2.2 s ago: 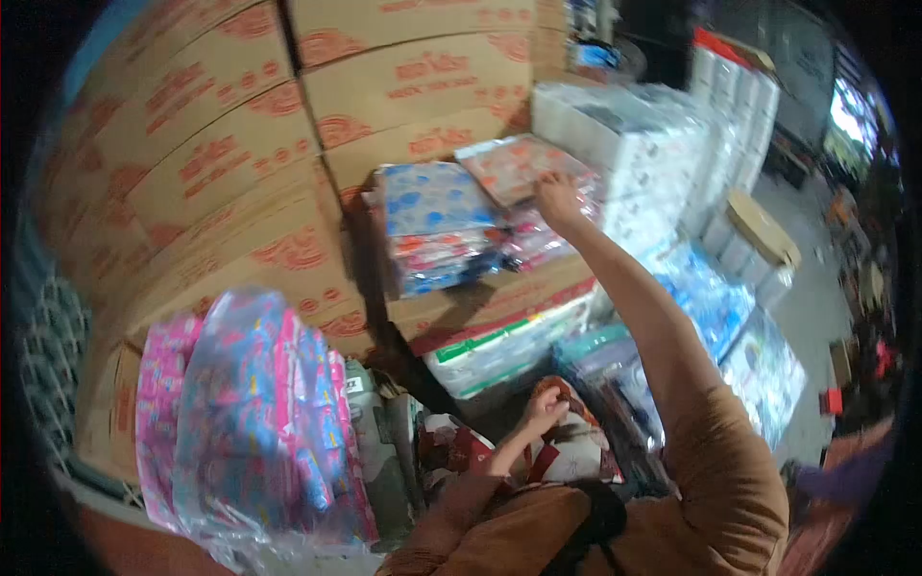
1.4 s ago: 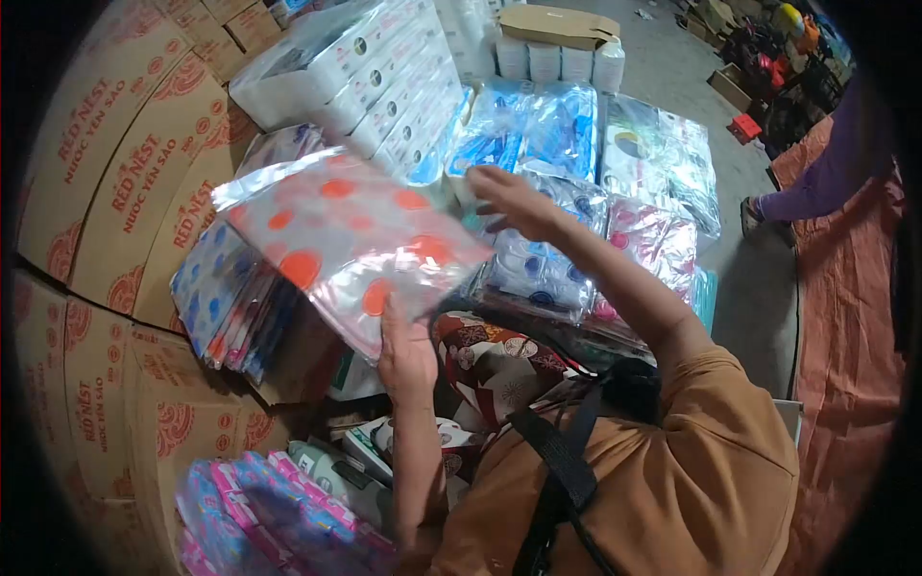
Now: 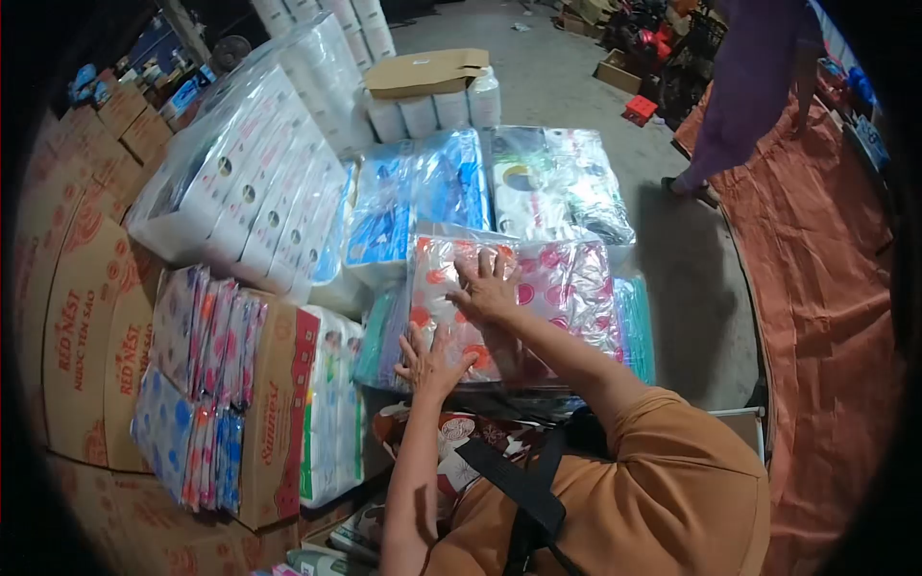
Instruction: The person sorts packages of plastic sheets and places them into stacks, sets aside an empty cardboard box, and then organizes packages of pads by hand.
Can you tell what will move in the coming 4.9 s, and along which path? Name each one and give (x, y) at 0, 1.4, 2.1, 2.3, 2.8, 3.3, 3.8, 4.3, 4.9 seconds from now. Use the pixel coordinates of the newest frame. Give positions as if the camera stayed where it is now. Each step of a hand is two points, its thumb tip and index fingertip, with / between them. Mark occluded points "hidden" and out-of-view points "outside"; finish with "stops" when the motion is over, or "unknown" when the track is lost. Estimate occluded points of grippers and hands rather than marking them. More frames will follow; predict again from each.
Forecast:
orange-dotted plastic sheet package: (461, 305) (436, 322) stops
navy-dotted plastic sheet package: (177, 320) (139, 397) (160, 492) (192, 490) (375, 367) (566, 314) (562, 315) (547, 320) (542, 313)
left hand: (473, 358)/(440, 324) (318, 442)/(305, 428) (256, 478)/(273, 445) (271, 459)/(269, 442) (395, 349)/(401, 316) (532, 336)/(520, 316) (515, 364)/(497, 332) (485, 342)/(444, 301) (481, 358)/(440, 320)
right hand: (452, 294)/(460, 259) (187, 368)/(178, 366) (260, 438)/(244, 441) (348, 472)/(338, 470) (450, 240)/(447, 226) (619, 278)/(619, 279) (606, 294)/(604, 292) (556, 330)/(543, 285) (524, 328)/(520, 295)

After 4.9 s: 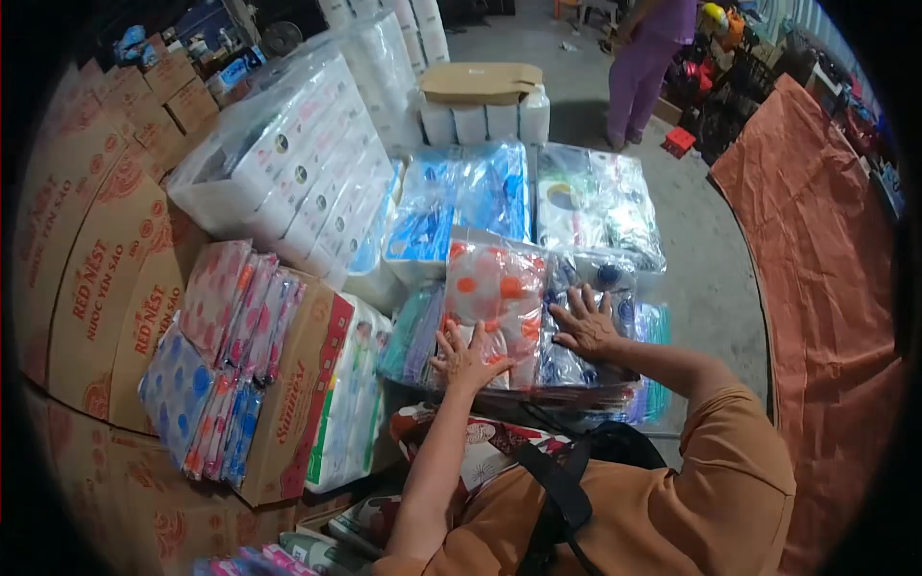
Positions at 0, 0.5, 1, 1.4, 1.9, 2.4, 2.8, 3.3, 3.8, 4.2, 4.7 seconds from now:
blue-dotted plastic sheet package: (174, 392) (174, 392) (173, 388) (175, 389) (224, 422) (332, 316) (492, 299) (499, 307) (506, 316) (492, 294) (497, 299)
left hand: (512, 363)/(477, 322) (400, 379)/(378, 345) (220, 448)/(187, 425) (168, 454)/(160, 447) (209, 489)/(195, 471) (274, 419)/(257, 385) (437, 331)/(427, 311) (484, 337)/(448, 297) (497, 361)/(466, 314) (487, 368)/(460, 329) (293, 381)/(294, 369)
right hand: (557, 339)/(556, 307) (506, 311)/(518, 287) (211, 399)/(186, 390) (206, 406)/(201, 408) (251, 420)/(264, 409) (368, 303)/(374, 315) (524, 290)/(531, 297) (498, 299)/(495, 257) (483, 312)/(480, 281) (482, 313)/(479, 282) (253, 339)/(234, 328)

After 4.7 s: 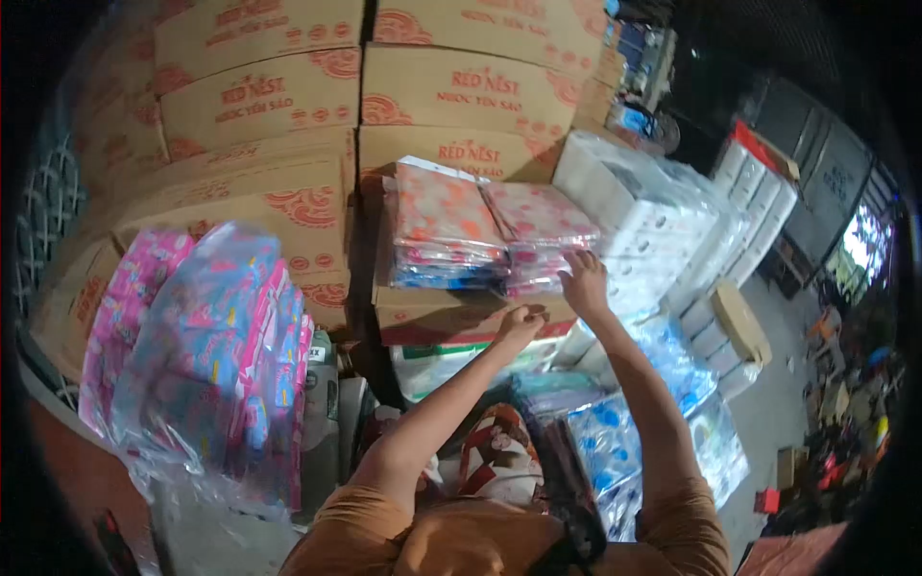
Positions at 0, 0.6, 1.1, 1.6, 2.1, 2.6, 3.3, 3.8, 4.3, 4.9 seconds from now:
pink-dotted plastic sheet package: (540, 212) (526, 227) (565, 320) (671, 436) (663, 513) (651, 507) (632, 509) stops
orange-dotted package with blue label: hidden hidden (549, 221) (549, 221) (549, 221) (549, 221) (549, 221) (529, 210) (532, 243) (614, 338)
left hand: (539, 316)/(542, 312) (491, 283)/(507, 297) (558, 352)/(562, 336) (636, 430)/(640, 416) (599, 484)/(618, 466) (592, 483)/(612, 464) (565, 332)/(557, 321) (508, 296)/(510, 299) (506, 272)/(514, 282) (568, 348)/(575, 335)
right hand: (565, 274)/(567, 255) (526, 277)/(526, 275) (621, 332)/(608, 336) (703, 462)/(701, 453) (686, 529)/(682, 526) (667, 523)/(674, 519) (596, 295)/(595, 284) (549, 235)/(546, 230) (533, 293)/(531, 282) (650, 342)/(643, 346)

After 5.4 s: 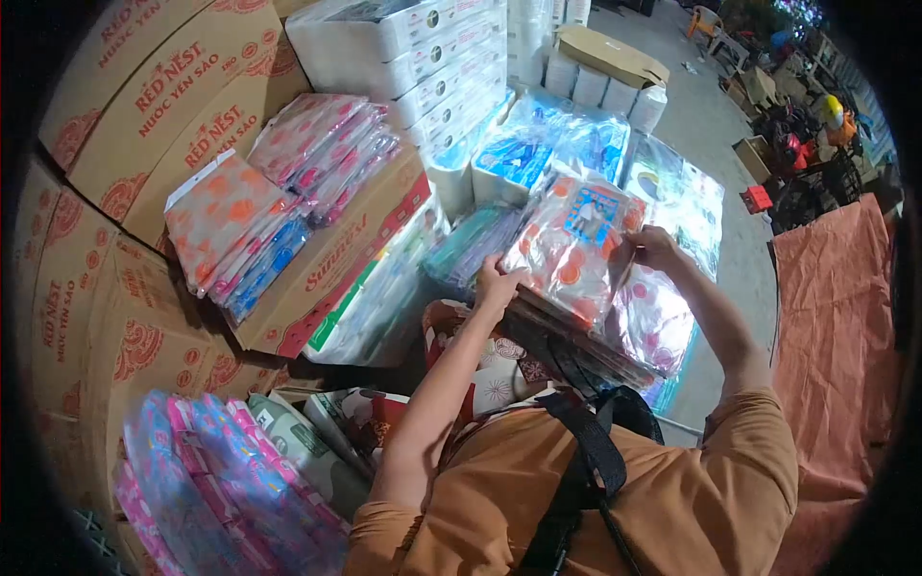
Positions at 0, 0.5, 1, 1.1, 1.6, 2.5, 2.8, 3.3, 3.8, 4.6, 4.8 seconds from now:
orange-dotted package with blue label: (576, 245) (571, 234) (554, 232) (558, 237) (550, 268) stops
orange-dotted plastic sheet package: (223, 219) (223, 219) (223, 219) (223, 219) (205, 217) (196, 238) (229, 240) (228, 233) (571, 230) (638, 315) (617, 375)
left hand: (524, 271)/(507, 259) (529, 269)/(493, 235) (520, 280)/(496, 250) (506, 270)/(487, 245) (229, 232)/(226, 233) (184, 261)/(169, 259) (198, 268)/(199, 269) (212, 273)/(201, 255) (517, 214)/(523, 184) (606, 305)/(608, 286) (551, 254)/(550, 235)
right hand: (627, 233)/(624, 239) (597, 231)/(614, 198) (548, 261)/(552, 242) (554, 248)/(561, 235) (276, 213)/(284, 206) (208, 283)/(212, 278) (255, 209)/(257, 191) (282, 181)/(281, 147) (637, 170)/(630, 128) (685, 294)/(687, 255) (636, 258)/(624, 223)

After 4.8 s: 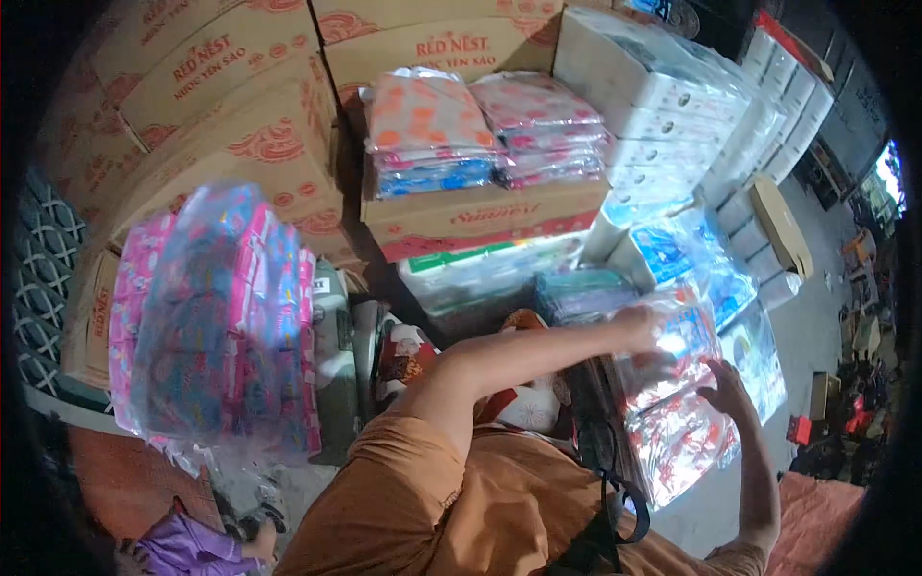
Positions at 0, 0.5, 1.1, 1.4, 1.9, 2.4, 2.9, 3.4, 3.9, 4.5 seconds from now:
orange-dotted plastic sheet package: (425, 112) (422, 110) (423, 106) (417, 128) (429, 146) (602, 213) (703, 429) (694, 437) (690, 439) (668, 443)
left hand: (651, 342)/(658, 329) (470, 153)/(473, 142) (406, 133)/(402, 130) (380, 131)/(368, 139) (395, 151)/(393, 145) (591, 199)/(593, 169) (677, 404)/(694, 376) (652, 443)/(681, 420) (633, 442)/(659, 426) (547, 216)/(554, 185)
right hand: (699, 394)/(710, 362) (513, 189)/(506, 156) (439, 144)/(429, 133) (440, 169)/(427, 159) (501, 159)/(493, 153) (686, 217)/(672, 213) (740, 444)/(732, 456) (682, 462)/(717, 433) (665, 459)/(669, 438) (588, 208)/(591, 188)

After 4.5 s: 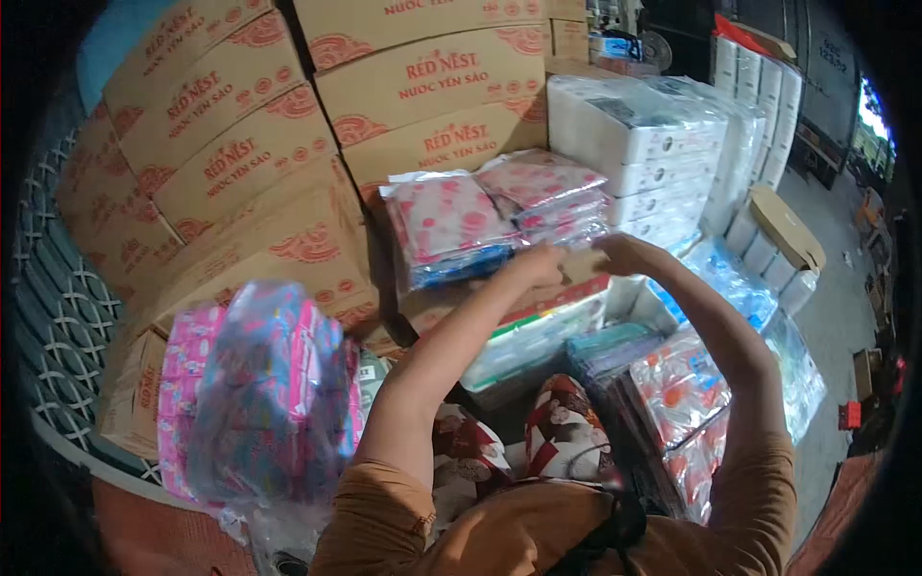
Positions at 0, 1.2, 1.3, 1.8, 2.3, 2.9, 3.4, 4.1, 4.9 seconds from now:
pink-dotted plastic sheet package: (539, 179) (555, 249) (565, 266) (696, 349) (694, 388) (686, 381) (684, 403) stops
navy-dotted package with blue label: hidden (539, 184) (539, 184) (539, 184) (539, 184) (539, 184) (539, 184) (534, 191) (657, 308)
left hand: (563, 286)/(565, 257) (530, 266)/(526, 248) (544, 281)/(539, 257) (654, 347)/(658, 322) (664, 376)/(673, 333) (649, 409)/(666, 366) (574, 293)/(570, 280) (473, 249)/(489, 257) (624, 339)/(624, 313)
right hand: (598, 271)/(598, 252) (601, 243)/(612, 219) (618, 256)/(622, 242) (736, 377)/(736, 384) (725, 409)/(747, 383) (680, 412)/(696, 366) (621, 288)/(624, 277) (513, 226)/(516, 223) (711, 332)/(708, 323)

